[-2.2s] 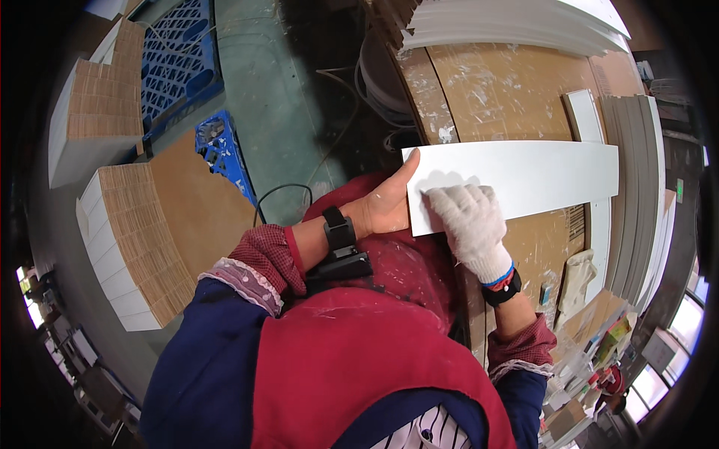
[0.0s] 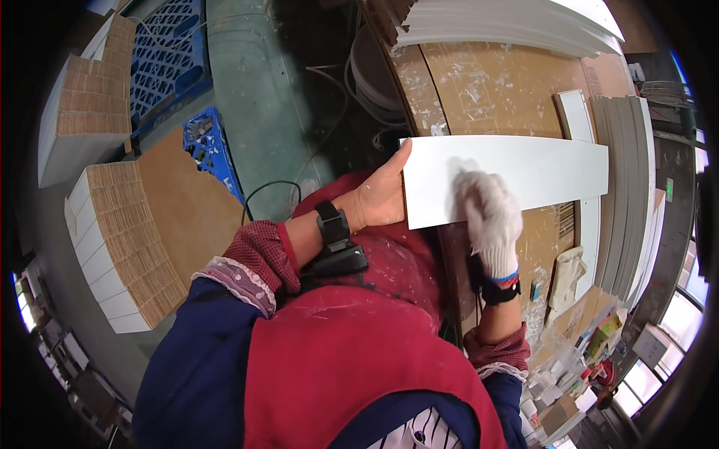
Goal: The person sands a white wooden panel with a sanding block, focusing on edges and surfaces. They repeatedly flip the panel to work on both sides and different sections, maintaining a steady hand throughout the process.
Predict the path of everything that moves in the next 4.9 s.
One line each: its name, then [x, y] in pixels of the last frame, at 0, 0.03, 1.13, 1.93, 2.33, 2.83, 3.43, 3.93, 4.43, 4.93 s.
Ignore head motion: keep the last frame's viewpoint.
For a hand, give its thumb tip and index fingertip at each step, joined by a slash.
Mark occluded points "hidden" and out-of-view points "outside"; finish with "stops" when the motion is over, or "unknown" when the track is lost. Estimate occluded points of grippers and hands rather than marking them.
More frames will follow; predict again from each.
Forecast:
thin metal scraper blade: [468, 171] [469, 170] [429, 195] hidden hidden [457, 122] [510, 131] hidden hidden hidden
left hand: [410, 136]/[452, 156] [411, 137]/[452, 157] [416, 142]/[455, 159] [438, 186]/[453, 172] [440, 199]/[455, 171] [440, 201]/[456, 175] [441, 200]/[455, 172] [434, 174]/[449, 168] [414, 139]/[449, 156] [418, 143]/[448, 160]
right hand: [464, 198]/[462, 184] [474, 187]/[473, 174] [438, 212]/[435, 195] [470, 192]/[467, 180] [462, 152]/[464, 146] [461, 143]/[462, 131] [509, 140]/[512, 131] [491, 165]/[494, 145] [428, 227]/[417, 215] [432, 267]/[421, 251]

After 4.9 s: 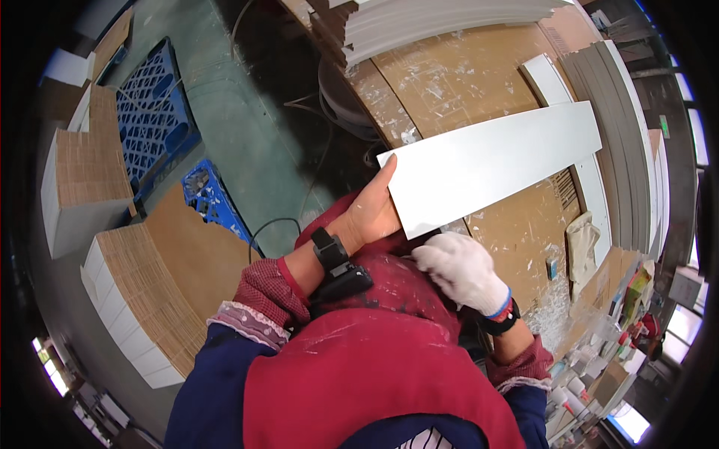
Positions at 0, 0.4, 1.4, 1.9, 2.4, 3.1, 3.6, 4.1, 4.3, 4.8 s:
long white wooden panel: [500, 157] [502, 154] [429, 170] [420, 169] [431, 163] [427, 160] [427, 160] [429, 156] [425, 150] [420, 151]
thin metal scraper blade: hidden hidden [550, 107] hidden hidden hidden [587, 146] hidden hidden hidden
left hand: [394, 153]/[430, 162] [394, 163]/[419, 169] [273, 193]/[288, 194] [253, 193]/[270, 193] [260, 190]/[276, 189] [260, 182]/[277, 180] [261, 193]/[277, 191] [262, 184]/[280, 184] [266, 181]/[285, 182] [256, 180]/[276, 181]
right hand: [436, 271]/[420, 257] [442, 225]/[446, 227] [555, 118]/[552, 114] [550, 120]/[548, 117] [571, 112]/[570, 113] [482, 142]/[478, 132] [592, 155]/[588, 155] [575, 167]/[574, 169] [567, 163]/[565, 162] [570, 161]/[569, 159]

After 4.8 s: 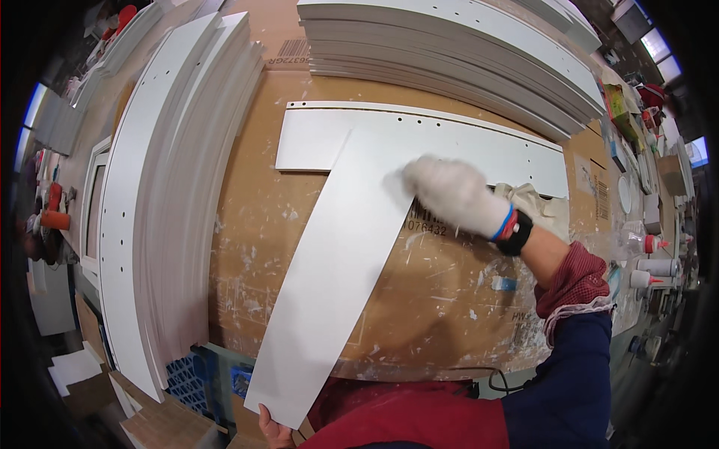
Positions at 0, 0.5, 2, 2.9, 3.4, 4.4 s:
long white wooden panel: [329, 264] [331, 264] hidden [323, 264] [328, 251] [355, 284]
thin metal scraper blade: hidden hidden [343, 213] [378, 167] [398, 142] hidden
right hand: [418, 182]/[416, 179] [384, 256]/[373, 251] [364, 216]/[364, 212] [353, 156]/[352, 150] [411, 150]/[416, 149] [375, 347]/[376, 344]

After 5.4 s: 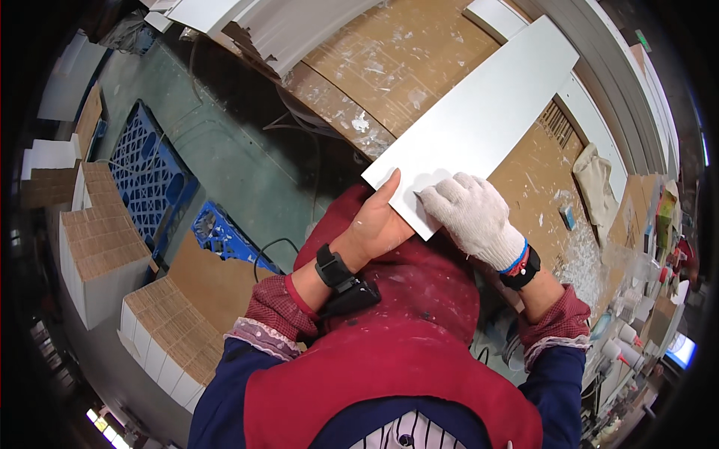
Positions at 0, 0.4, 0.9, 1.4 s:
long white wooden panel: [483, 118] [481, 124] [481, 102] [484, 120]
thin metal scraper blade: [419, 196] [448, 231] [539, 246] [539, 246]
left hand: [395, 166]/[431, 165] [386, 170]/[421, 167] [375, 163]/[407, 159] [376, 163]/[414, 159]
right hand: [440, 217]/[429, 203] [467, 249]/[461, 237] [581, 254]/[591, 252] [632, 238]/[643, 248]

